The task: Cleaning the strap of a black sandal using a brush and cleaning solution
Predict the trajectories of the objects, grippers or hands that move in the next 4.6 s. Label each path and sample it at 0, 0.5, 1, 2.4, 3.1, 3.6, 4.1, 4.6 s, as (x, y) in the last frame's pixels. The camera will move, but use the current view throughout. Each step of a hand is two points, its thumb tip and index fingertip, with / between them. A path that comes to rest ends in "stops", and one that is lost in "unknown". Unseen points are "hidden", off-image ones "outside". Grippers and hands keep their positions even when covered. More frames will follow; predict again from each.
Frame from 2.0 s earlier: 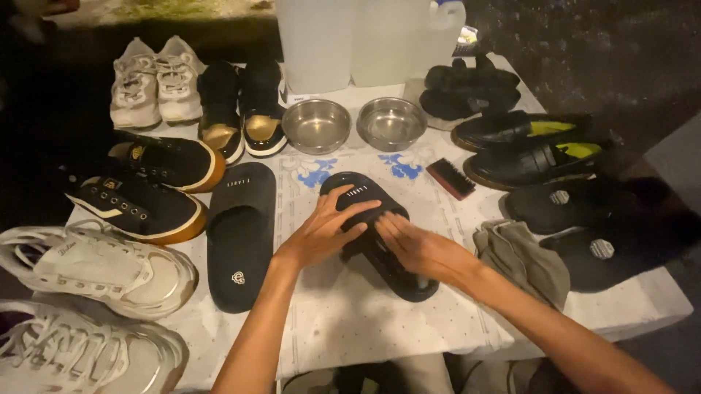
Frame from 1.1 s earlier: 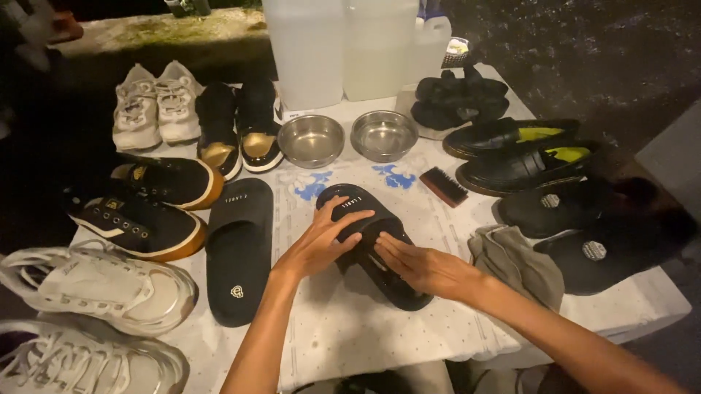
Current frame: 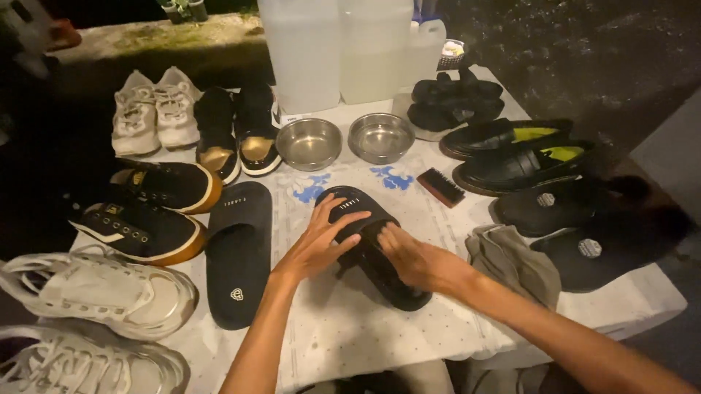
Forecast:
black slide sandal: (371, 245) (371, 244) (372, 248) (392, 276) (397, 275) (394, 277) (375, 282) (371, 262)
dark-backed brush with pale bristles: (380, 238) (380, 236) (431, 262) (419, 278) (420, 275) (424, 280) (470, 291) (457, 216)
left hand: (361, 236)/(370, 217) (360, 236)/(370, 217) (355, 228)/(373, 210) (439, 244)/(404, 232) (433, 240)/(403, 231) (423, 240)/(400, 234) (385, 273)/(389, 230) (355, 246)/(415, 231)
right hand: (395, 263)/(381, 242) (392, 255)/(383, 237) (464, 281)/(451, 258) (459, 313)/(432, 291) (432, 292)/(421, 278) (438, 297)/(429, 288) (501, 315)/(507, 328) (473, 229)/(474, 208)

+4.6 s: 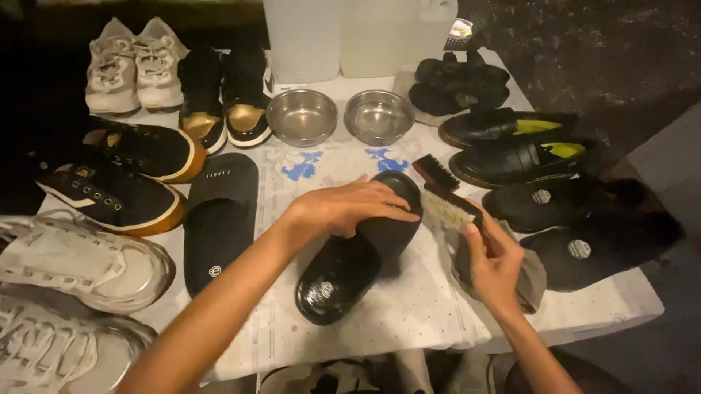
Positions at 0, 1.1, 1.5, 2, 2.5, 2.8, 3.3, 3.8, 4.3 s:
black slide sandal: (359, 247) (347, 219) (340, 219) (341, 219) (340, 218) (339, 218) (339, 218) (340, 218) (345, 220)
dark-backed brush with pale bristles: (451, 208) (410, 246) (396, 245) (390, 243) (386, 239) (395, 242) (393, 242) (423, 237) (360, 114)
left hand: (344, 230)/(407, 219) (323, 223)/(381, 205) (364, 208)/(371, 197) (345, 245)/(376, 209) (348, 248)/(376, 207) (347, 250)/(373, 207) (348, 255)/(372, 207) (351, 256)/(371, 207) (358, 258)/(378, 207)
right hand: (467, 223)/(471, 200) (436, 277)/(426, 273) (396, 291)/(392, 257) (394, 274)/(381, 253) (390, 268)/(378, 258) (409, 276)/(393, 268) (405, 270)/(388, 259) (453, 257)/(419, 248) (375, 136)/(364, 109)

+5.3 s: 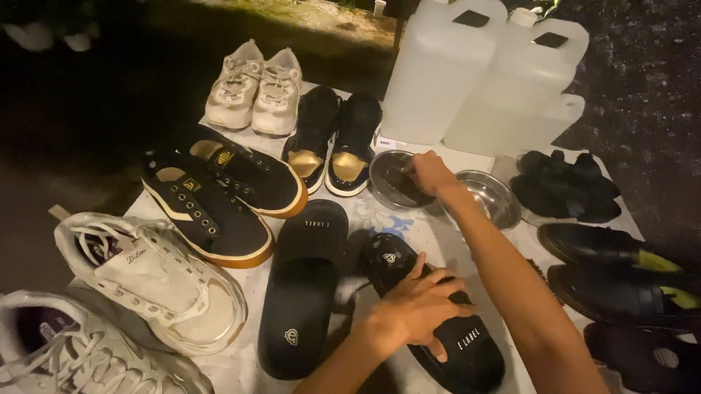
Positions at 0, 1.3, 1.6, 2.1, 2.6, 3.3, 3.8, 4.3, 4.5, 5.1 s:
dark-backed brush with pale bristles: (407, 183) (407, 167) (405, 178) (416, 151) (423, 152) (428, 129) (438, 112) (407, 172) (423, 147) (411, 161)
right hand: (418, 171)/(401, 172) (401, 175)/(405, 154) (401, 190)/(401, 167) (410, 163)/(413, 134) (417, 162)/(414, 140) (430, 145)/(425, 134) (434, 125)/(435, 99) (406, 183)/(399, 165) (420, 162)/(418, 138) (407, 170)/(404, 144)

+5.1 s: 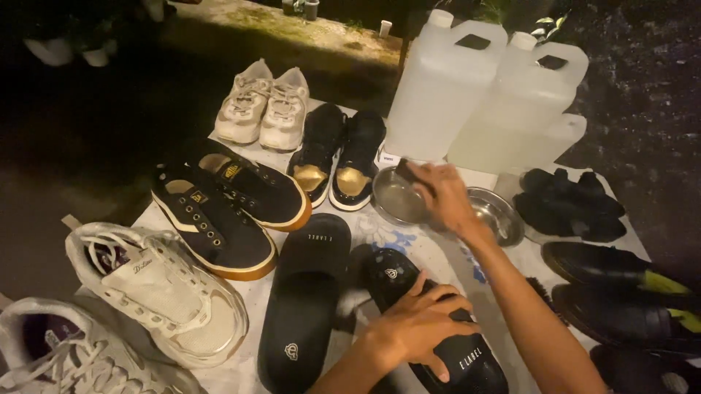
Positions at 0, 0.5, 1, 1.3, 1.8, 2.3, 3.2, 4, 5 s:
dark-backed brush with pale bristles: (414, 176) (414, 180) (411, 187) (420, 186) (418, 188) (416, 181) (437, 148) (496, 165) (415, 177)
right hand: (410, 186)/(407, 160) (415, 192)/(410, 173) (411, 195)/(405, 179) (414, 183)/(409, 191) (411, 190)/(409, 200) (415, 197)/(408, 170) (432, 168)/(443, 133) (496, 169)/(504, 149) (415, 193)/(420, 158)

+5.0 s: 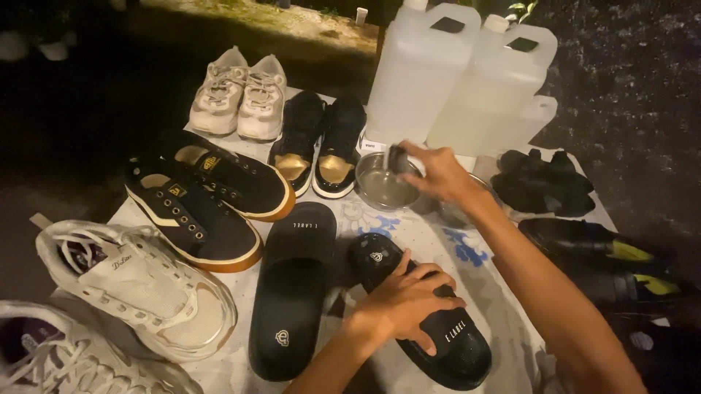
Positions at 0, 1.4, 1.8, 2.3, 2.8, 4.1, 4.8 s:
dark-backed brush with pale bristles: (395, 162) (421, 153) (474, 184) (466, 196) (470, 189) (521, 151) (502, 155)
right hand: (397, 177)/(400, 142) (418, 161)/(428, 134) (468, 186)/(479, 168) (461, 201)/(476, 203) (470, 194)/(473, 177) (517, 161)/(533, 137) (499, 171)/(511, 143)

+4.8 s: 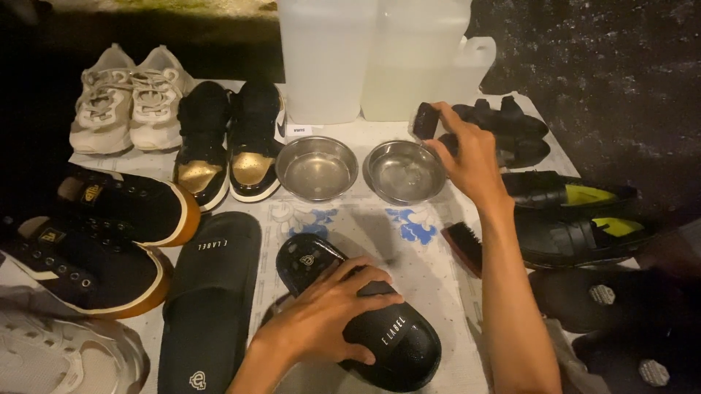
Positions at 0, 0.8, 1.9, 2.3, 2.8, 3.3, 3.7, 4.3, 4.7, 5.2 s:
right hand: (424, 139)/(431, 106) (424, 142)/(430, 108) (423, 141)/(434, 108) (422, 142)/(434, 107) (422, 141)/(432, 108) (422, 142)/(432, 107) (423, 143)/(435, 106) (424, 141)/(435, 106) (424, 143)/(435, 107) (425, 134)/(440, 94)

